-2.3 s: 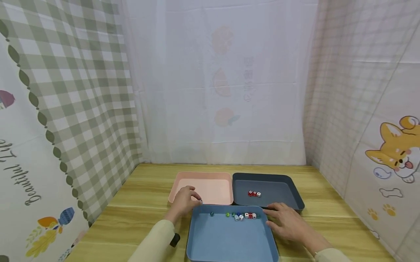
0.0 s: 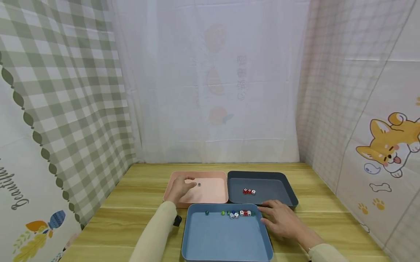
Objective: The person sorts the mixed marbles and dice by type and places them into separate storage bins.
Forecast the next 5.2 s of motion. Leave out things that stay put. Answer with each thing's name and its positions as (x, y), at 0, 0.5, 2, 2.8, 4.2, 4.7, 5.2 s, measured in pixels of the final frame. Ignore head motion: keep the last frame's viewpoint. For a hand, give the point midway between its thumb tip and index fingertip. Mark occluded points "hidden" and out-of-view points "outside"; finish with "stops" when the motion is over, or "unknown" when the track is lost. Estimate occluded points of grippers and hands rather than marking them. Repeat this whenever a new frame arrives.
teal-tinted glass marble: (207, 213) (207, 213) (207, 213) (207, 215) (200, 189) (194, 182) (195, 180)
left hand: (199, 183) (202, 187) (210, 216) (210, 219) (203, 192) (197, 184) (197, 182)

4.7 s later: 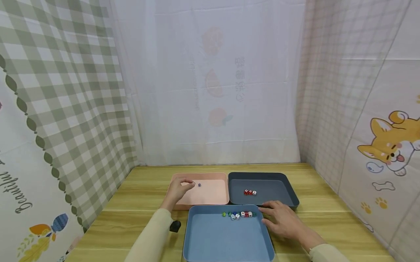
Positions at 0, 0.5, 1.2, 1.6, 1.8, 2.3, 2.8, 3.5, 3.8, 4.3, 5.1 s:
left hand: (198, 185) (198, 183) (198, 187) (197, 186) (196, 185) (198, 184) (202, 185) (209, 192) (220, 201) (228, 211) (228, 216)

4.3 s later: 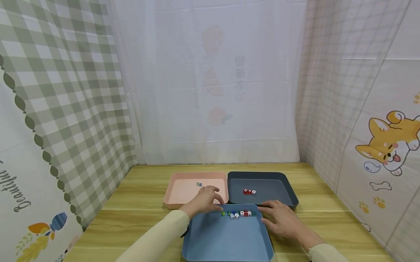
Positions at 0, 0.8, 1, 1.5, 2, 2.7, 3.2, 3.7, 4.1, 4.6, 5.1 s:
yellow-green glass marble: (223, 213) (223, 213) (224, 214) (223, 215) (225, 213) (225, 205) (220, 194) (213, 190) (209, 182) (201, 180) (200, 181)
left hand: (227, 210) (227, 215) (228, 216) (227, 220) (230, 217) (229, 208) (224, 198) (217, 193) (214, 184) (206, 181) (205, 182)

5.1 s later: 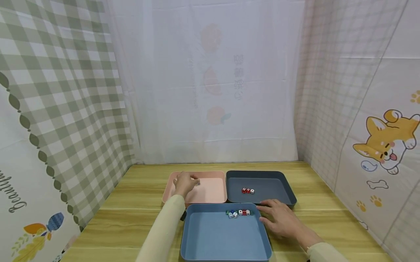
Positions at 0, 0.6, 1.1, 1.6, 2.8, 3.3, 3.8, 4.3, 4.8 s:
left hand: (203, 181) (201, 179) (207, 177) (216, 179) (234, 211) (232, 217) (231, 219) (232, 218) (234, 210)

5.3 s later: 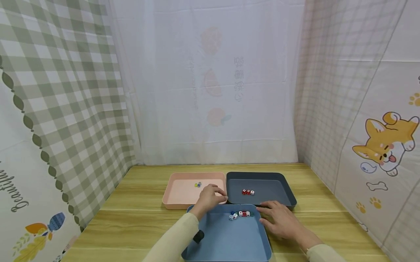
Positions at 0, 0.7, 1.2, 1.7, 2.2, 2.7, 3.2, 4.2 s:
green glass marble: (226, 196) (220, 188) (210, 181) (199, 179) (195, 180) (201, 181) hidden hidden
left hand: (231, 200) (224, 190) (214, 182) (203, 179) (199, 182) (198, 182) (205, 189) (200, 214)

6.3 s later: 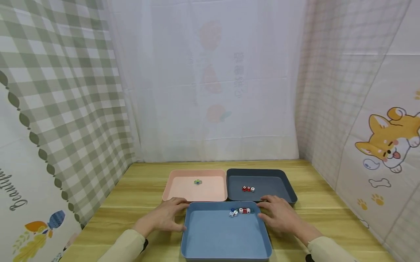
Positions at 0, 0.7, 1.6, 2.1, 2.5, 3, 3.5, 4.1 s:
white die with blue pips: (232, 214) (232, 214) (232, 214) (232, 217) (232, 219) (236, 209) (248, 195) (263, 182)
right hand: (263, 212) (249, 212) (238, 217) (238, 219) (237, 222) (241, 214) (254, 200) (269, 186)

